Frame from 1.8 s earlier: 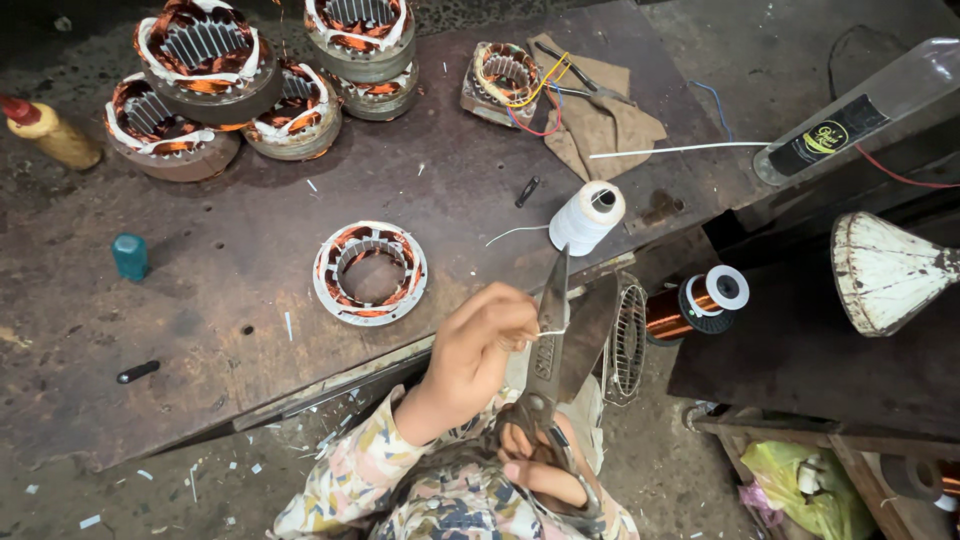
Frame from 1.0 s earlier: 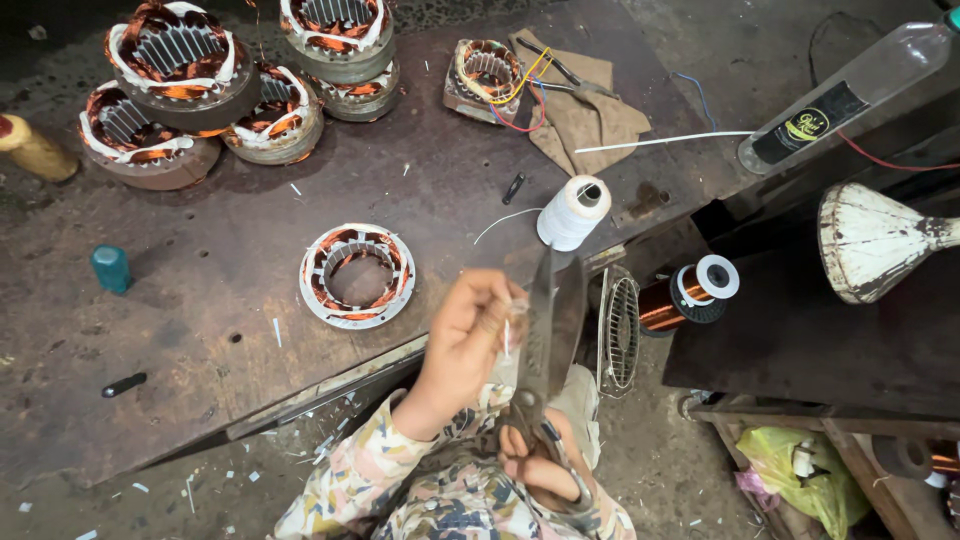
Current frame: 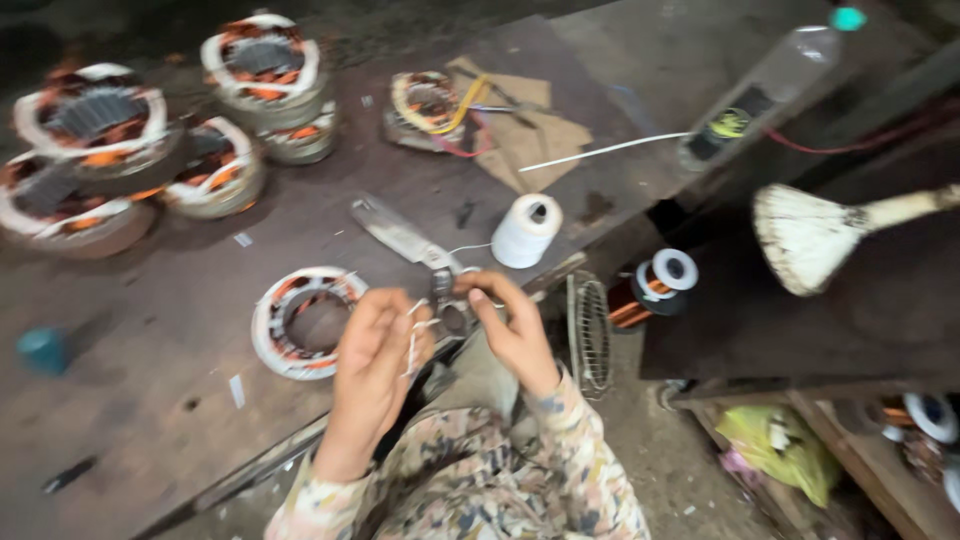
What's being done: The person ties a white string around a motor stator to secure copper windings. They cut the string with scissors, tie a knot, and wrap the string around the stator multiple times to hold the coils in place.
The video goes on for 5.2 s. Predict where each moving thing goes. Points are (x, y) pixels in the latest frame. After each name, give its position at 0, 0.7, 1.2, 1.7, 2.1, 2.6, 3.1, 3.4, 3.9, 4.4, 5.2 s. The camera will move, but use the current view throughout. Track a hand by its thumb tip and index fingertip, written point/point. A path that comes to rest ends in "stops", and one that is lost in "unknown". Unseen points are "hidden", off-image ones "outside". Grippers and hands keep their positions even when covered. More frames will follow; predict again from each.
length of white string: (415, 326) (431, 389) (393, 448) (342, 488) (371, 459) (348, 453) (402, 417) (400, 420) (372, 403) (337, 426) outside
copper-wound stator with silver flange: (310, 322) (310, 322) (310, 322) (310, 322) (310, 322) (310, 322) (314, 319) (314, 334) (311, 340) stops
left hand: (407, 318)/(412, 311) (421, 375)/(428, 366) (353, 445)/(354, 439) outside (356, 449)/(353, 439) (261, 384)/(266, 386) (343, 372)/(321, 332) (325, 385)/(319, 356) (314, 365)/(312, 335) (289, 484)/(295, 455) outside
right hand: (469, 303)/(466, 285) (459, 401)/(465, 397) (479, 441)/(486, 441) (442, 426)/(447, 415) (384, 454)/(384, 450) (399, 401)/(399, 397) (396, 369)/(396, 363) (373, 378)/(377, 370) (361, 377)/(371, 366) (342, 433)/(337, 404) outside

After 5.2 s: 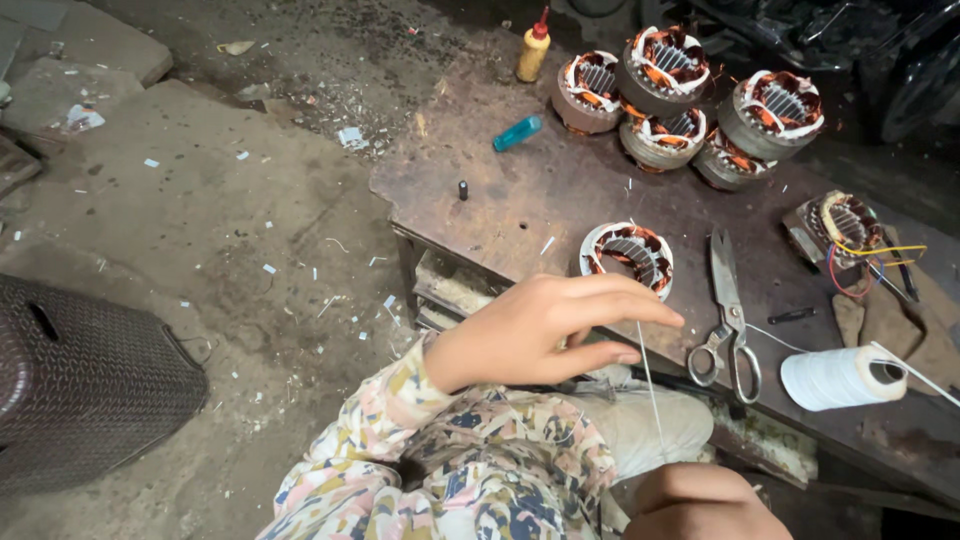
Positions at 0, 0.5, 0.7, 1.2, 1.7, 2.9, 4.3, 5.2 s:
length of white string: (650, 382) (617, 358) (613, 370) (583, 357) (552, 408) (601, 395) (643, 320) (574, 355)
left hand: (612, 371)/(645, 338) (586, 437)/(607, 452) (591, 496)/(608, 515) (585, 463)/(575, 455) (534, 377)/(541, 377) (596, 308)/(600, 288) (549, 396)/(564, 393) (566, 360)/(566, 359)
right hand: (600, 483)/(637, 465) (647, 379)/(683, 350) (654, 356)/(639, 347) (592, 461)/(594, 438) (728, 531)/(733, 535) outside (650, 347)/(633, 335) (645, 356)/(655, 347)

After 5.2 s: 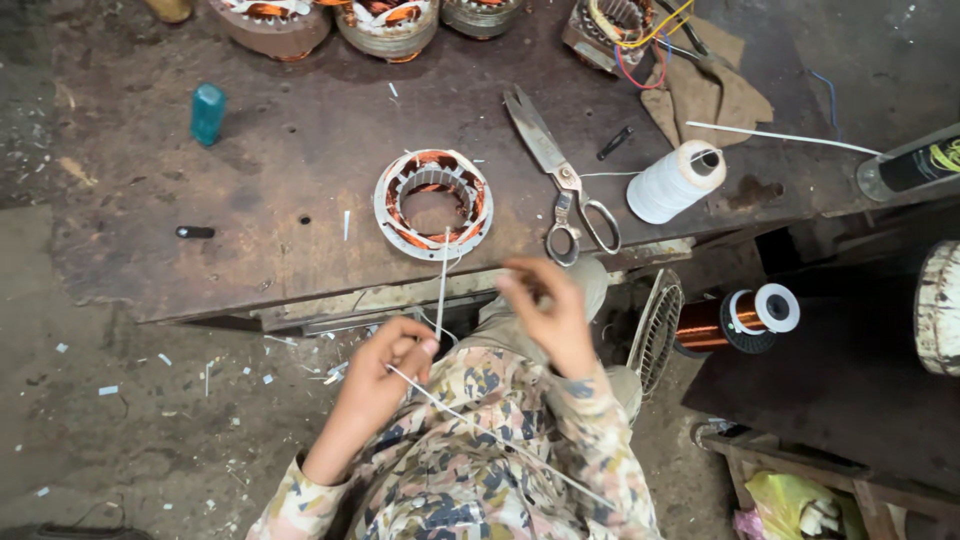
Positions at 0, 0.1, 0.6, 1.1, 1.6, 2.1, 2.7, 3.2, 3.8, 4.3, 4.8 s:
length of white string: (438, 333) (452, 336) (448, 337) (466, 341) (383, 328) (464, 312) (466, 275) (458, 273) (451, 258) (465, 256) (440, 299)
left hand: (433, 346)/(434, 342) (441, 369)/(441, 365) (435, 395)/(439, 384) (462, 400)/(456, 392) (286, 360)/(295, 290) (465, 258)/(465, 252) (439, 297)/(455, 272) (448, 293)/(445, 280) (439, 196)/(442, 193) (439, 190)/(440, 183) (461, 197)/(462, 196)
right hand: (503, 287)/(508, 270) (459, 282)/(473, 270) (443, 278)/(463, 273) (477, 288)/(463, 289) (479, 286)/(476, 274) (479, 295)/(472, 282) (473, 289)/(466, 281) (478, 277)/(474, 271) (518, 243)/(505, 265) (469, 258)/(471, 261) (455, 260)/(453, 287)

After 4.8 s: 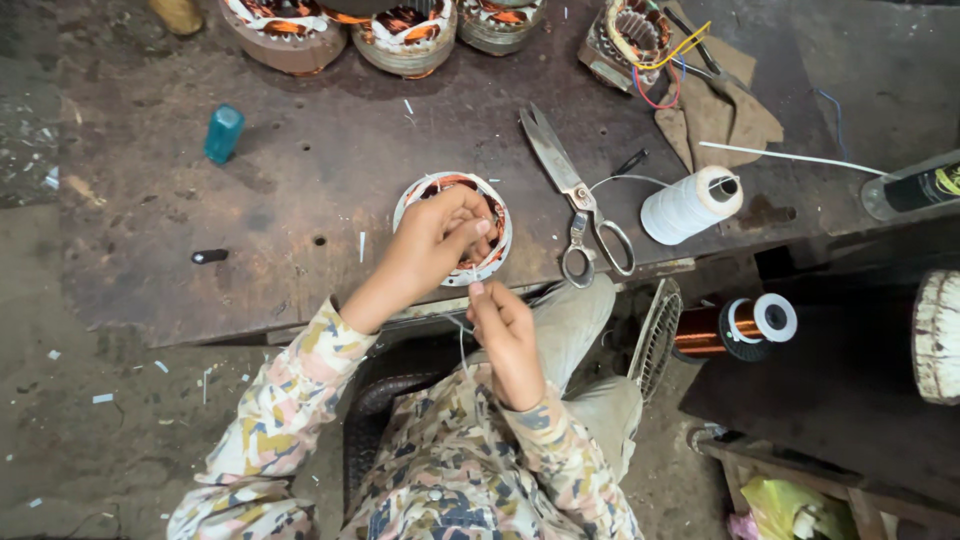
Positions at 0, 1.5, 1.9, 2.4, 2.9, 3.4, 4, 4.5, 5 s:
length of white string: (462, 327) (510, 267) (493, 279) (495, 280) (492, 283) (486, 280) (479, 341) (483, 353) (476, 352)
left hand: (485, 225)/(486, 224) (493, 282)/(520, 241) (486, 287)/(536, 230) (465, 269)/(511, 227) (477, 266)/(479, 256) (473, 265)/(465, 219) (489, 222)/(487, 225) (481, 247)/(482, 233) (483, 286)/(477, 256)
right hand: (476, 287)/(473, 314) (514, 271)/(514, 259) (503, 286)/(497, 270) (485, 272)/(490, 264) (483, 270)/(489, 265) (483, 283)/(482, 301) (485, 274)/(490, 310) (484, 275)/(484, 311) (487, 282)/(483, 304)

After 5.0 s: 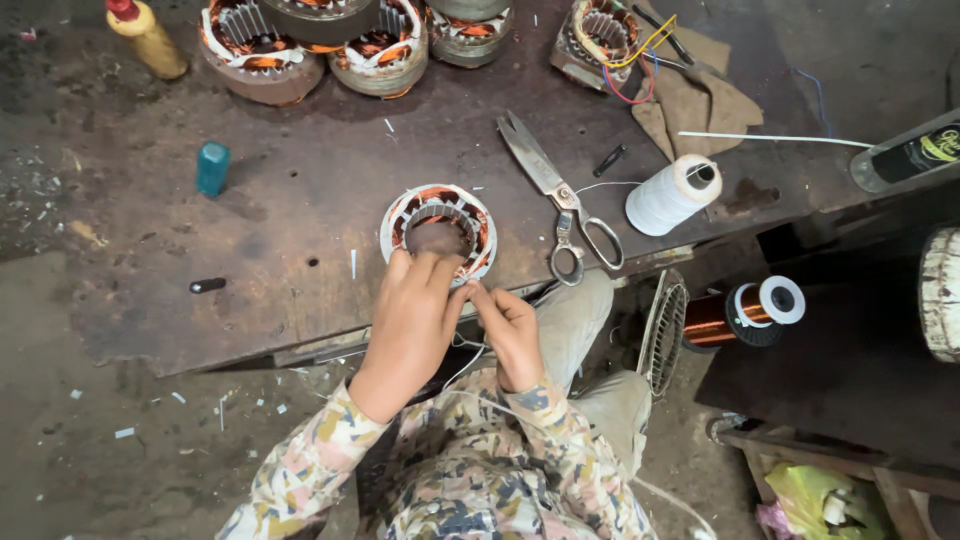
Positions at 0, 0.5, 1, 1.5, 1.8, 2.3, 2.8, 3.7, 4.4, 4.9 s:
length of white string: (468, 357) (459, 314) (442, 275) (431, 249) (420, 249) (416, 254) (401, 260) (424, 303) (529, 371) (516, 359)
copper-wound stator with silver flange: (438, 239) (429, 244) (412, 241) (413, 246) (408, 243) (406, 241) (405, 242) (413, 246) (420, 257) (420, 257)
left hand: (468, 292)/(459, 264) (444, 289)/(441, 269) (417, 293)/(412, 271) (418, 304)/(398, 269) (418, 302)/(394, 266) (417, 300)/(394, 261) (417, 301)/(395, 262) (425, 324)/(406, 315) (540, 440)/(533, 398) (603, 482)/(615, 483)
right hand: (475, 288)/(474, 310) (695, 401)/(700, 360) (586, 297)/(597, 327) (474, 253)/(445, 232) (462, 255)/(425, 230) (449, 249)/(423, 238) (431, 252)/(410, 246) (451, 299)/(435, 288) (706, 459)/(707, 426) (767, 495)/(755, 474)

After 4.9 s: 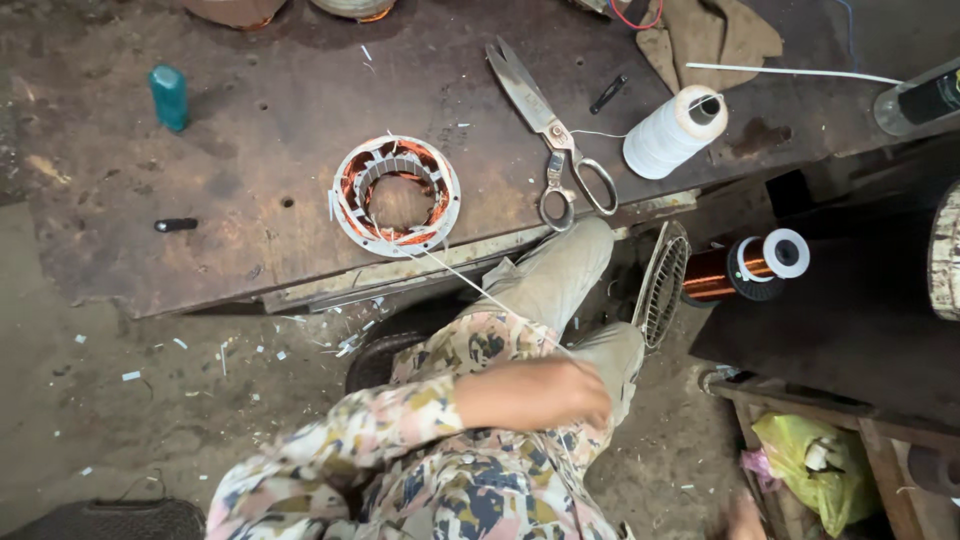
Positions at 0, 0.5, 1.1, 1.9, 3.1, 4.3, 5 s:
length of white string: (502, 306) (482, 315) (443, 306) (469, 279) (463, 270) (420, 235) (413, 253)
left hand: (582, 425)/(593, 426) (537, 424)/(546, 416) (405, 251)/(408, 232) (406, 259)/(403, 233) (404, 245)/(383, 223) (393, 239)/(373, 216) (393, 239)/(374, 216)
right hand: (747, 440)/(737, 420) (466, 274)/(454, 290) (477, 260)/(463, 295) (518, 202)/(516, 236) (503, 206)/(493, 186) (450, 219)/(399, 203) (431, 272)/(428, 262)

